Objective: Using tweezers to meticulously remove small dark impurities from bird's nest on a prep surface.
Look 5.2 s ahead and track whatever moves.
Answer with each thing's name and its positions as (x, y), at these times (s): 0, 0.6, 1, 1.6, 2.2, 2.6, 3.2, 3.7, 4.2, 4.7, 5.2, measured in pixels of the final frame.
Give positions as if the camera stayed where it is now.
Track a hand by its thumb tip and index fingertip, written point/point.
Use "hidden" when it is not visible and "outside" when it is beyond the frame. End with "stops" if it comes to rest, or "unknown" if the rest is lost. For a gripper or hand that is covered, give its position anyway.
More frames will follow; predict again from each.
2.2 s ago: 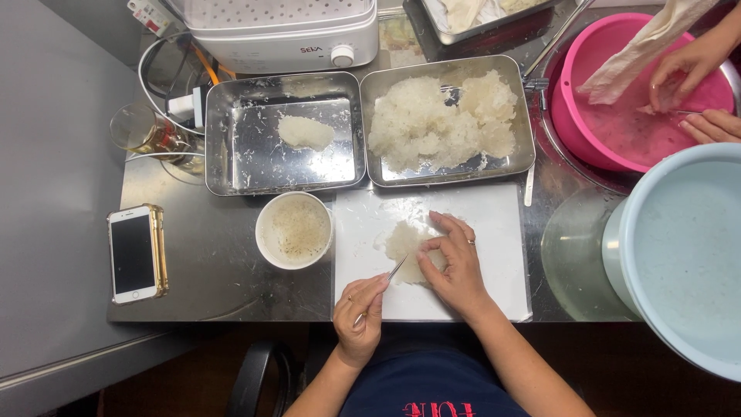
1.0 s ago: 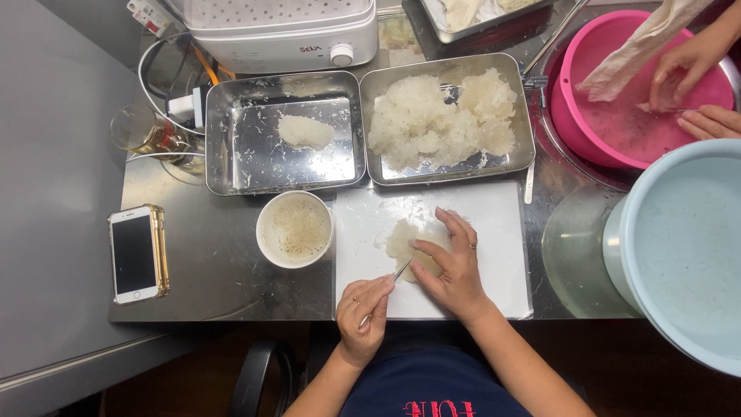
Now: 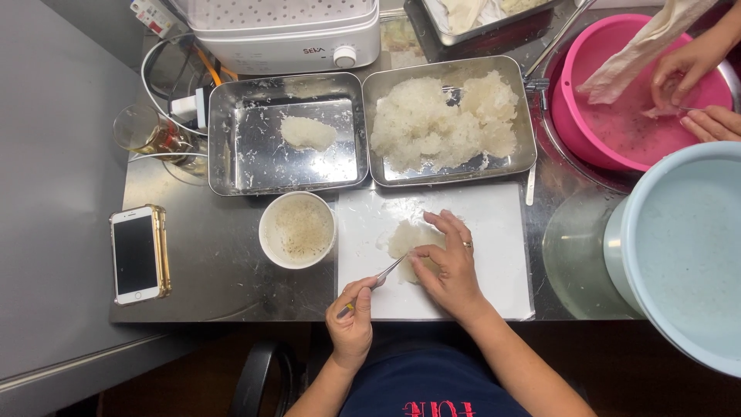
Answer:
metal tweezers: (373, 286) (339, 284) (291, 282) (327, 306) (325, 298) (336, 300) (375, 288) (374, 293) (380, 295) (380, 294) (386, 288)
left hand: (366, 290)/(375, 281) (330, 293)/(337, 283) (297, 288)/(297, 279) (323, 323)/(327, 311) (317, 305)/(323, 291) (333, 304)/(334, 291) (378, 288)/(384, 277) (376, 296)/(379, 287) (382, 298)/(389, 289) stops
right hand: (412, 255)/(412, 255) (403, 272)/(419, 234) (380, 280)/(399, 221) (405, 252)/(396, 239) (433, 253)/(423, 235) (406, 254)/(402, 234) (419, 252)/(412, 242) (407, 265)/(408, 245) (408, 264)/(408, 245) (408, 264)/(409, 246) (414, 260)/(413, 260)

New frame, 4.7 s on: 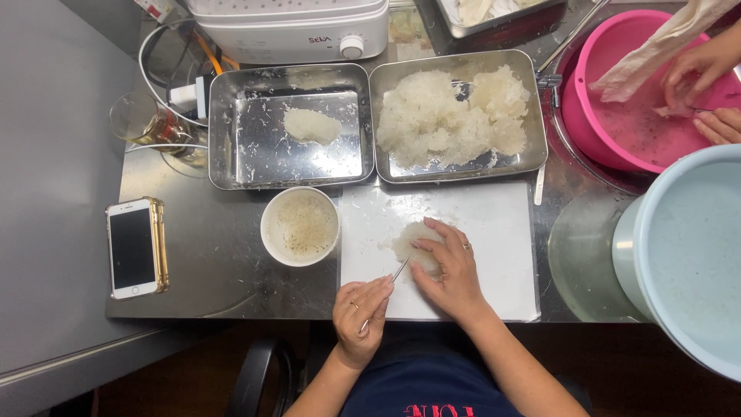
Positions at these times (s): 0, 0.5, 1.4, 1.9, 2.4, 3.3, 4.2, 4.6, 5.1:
metal tweezers: (384, 293) (390, 287) (391, 290) (394, 288) (385, 289) (281, 285) (390, 296) (396, 293) (398, 290)
left hand: (385, 296)/(392, 287) (386, 296)/(395, 287) (387, 296)/(396, 286) (393, 296)/(399, 286) (384, 294)/(392, 285) (283, 290)/(284, 282) (391, 299)/(398, 290) (396, 296)/(403, 288) (398, 295)/(405, 287)
right hand: (413, 263)/(414, 244) (418, 259)/(418, 259) (421, 258)/(421, 259) (421, 258)/(421, 258) (420, 260)/(421, 263) (438, 256)/(425, 254) (447, 252)/(438, 244) (449, 256)/(434, 251) (446, 256)/(432, 250)

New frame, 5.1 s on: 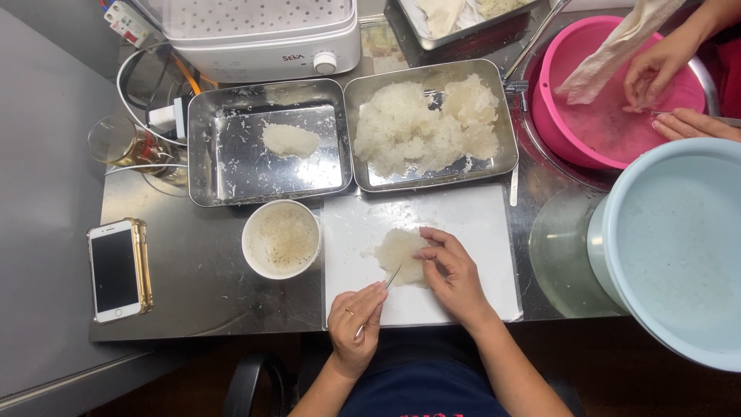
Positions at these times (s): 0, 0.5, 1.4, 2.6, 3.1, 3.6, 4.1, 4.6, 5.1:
metal tweezers: (380, 297) (379, 299) (381, 300) (332, 296) (268, 313) (380, 307) (385, 301) (373, 299) (278, 306)
left hand: (380, 301)/(386, 293) (377, 306)/(384, 297) (378, 307)/(384, 297) (328, 307)/(332, 294) (268, 314)/(271, 307) (379, 313)/(384, 303) (387, 305)/(392, 297) (372, 304)/(379, 295) (281, 311)/(281, 300)
right hand: (427, 260)/(413, 255) (406, 267)/(402, 263) (410, 267)/(411, 268) (425, 256)/(418, 251) (414, 266)/(414, 251) (410, 268)/(409, 260) (412, 267)/(410, 259) stops

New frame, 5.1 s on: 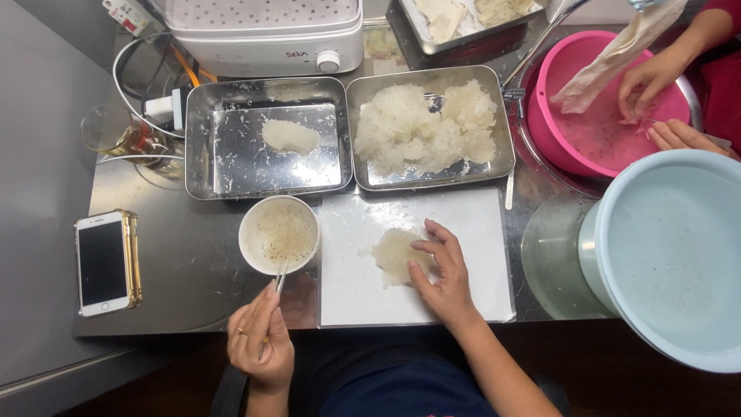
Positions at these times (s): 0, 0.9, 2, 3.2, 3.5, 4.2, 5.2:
metal tweezers: (274, 301) (372, 303) (370, 302) (369, 295) (373, 298) (372, 293) (344, 296)
left hand: (277, 307)/(278, 295) (372, 308)/(377, 297) (370, 309)/(373, 296) (367, 299)/(375, 291) (371, 303)/(378, 295) (369, 299)/(376, 290) (343, 303)/(348, 293)
right hand: (412, 262)/(412, 246) (407, 263)/(406, 251) (406, 261)/(405, 253) (405, 260)/(407, 255) (403, 267)/(401, 252) (407, 261)/(406, 260) (386, 276)/(381, 268)

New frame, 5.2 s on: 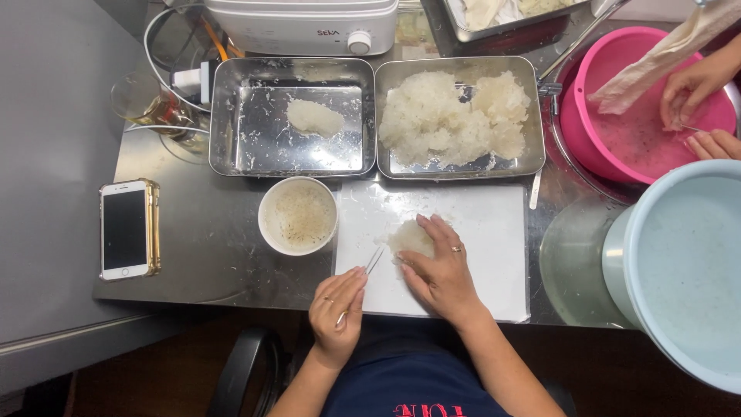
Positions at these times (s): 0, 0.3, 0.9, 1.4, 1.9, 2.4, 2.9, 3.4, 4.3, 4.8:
metal tweezers: (361, 281) (366, 283) (284, 273) (373, 288) (376, 286) (376, 285) (374, 291) (286, 276) (381, 286) (380, 286)
left hand: (360, 289)/(366, 279) (365, 288)/(371, 279) (287, 272)/(287, 264) (373, 295)/(377, 284) (376, 293)/(381, 284) (377, 289)/(383, 281) (374, 296)/(381, 287) (288, 279)/(292, 271) (382, 290)/(389, 283) (382, 291)/(388, 282)
right hand: (404, 266)/(400, 257) (411, 262)/(413, 259) (399, 269)/(397, 258) (403, 265)/(410, 264) (403, 264)/(412, 262) (404, 264)/(413, 262) (405, 264)/(411, 252) (405, 260)/(414, 240) stops

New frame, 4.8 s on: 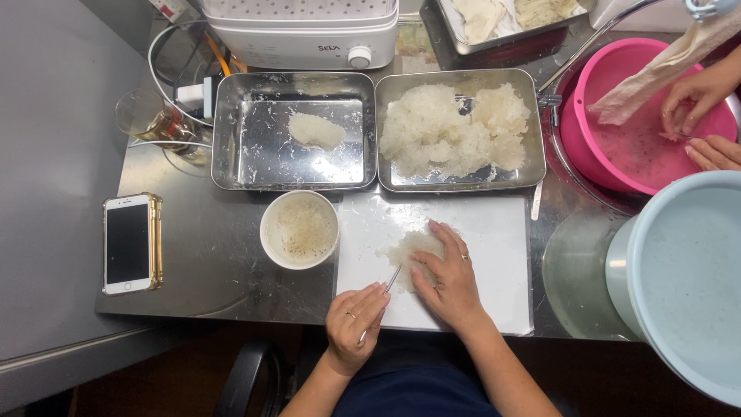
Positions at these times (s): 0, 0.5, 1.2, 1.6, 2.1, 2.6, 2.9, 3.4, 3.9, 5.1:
metal tweezers: (381, 300) (376, 299) (381, 299) (380, 301) (379, 298) (364, 299) (368, 303) (358, 299) (358, 297) (372, 301)
left hand: (383, 305)/(389, 296) (377, 302)/(382, 294) (382, 303)/(390, 296) (381, 305)/(388, 296) (381, 302)/(388, 296) (361, 303)/(370, 294) (366, 305)/(374, 299) (354, 304)/(364, 293) (351, 302)/(361, 292) (372, 307)/(378, 299)
right hand: (413, 269)/(412, 257) (414, 268)/(413, 257) (413, 268)/(411, 257) (415, 268)/(413, 258) (415, 269)/(412, 258) (402, 276)/(403, 256) (401, 270)/(403, 266) (409, 269)/(408, 271) (403, 270)/(405, 273) (410, 267)/(412, 262)

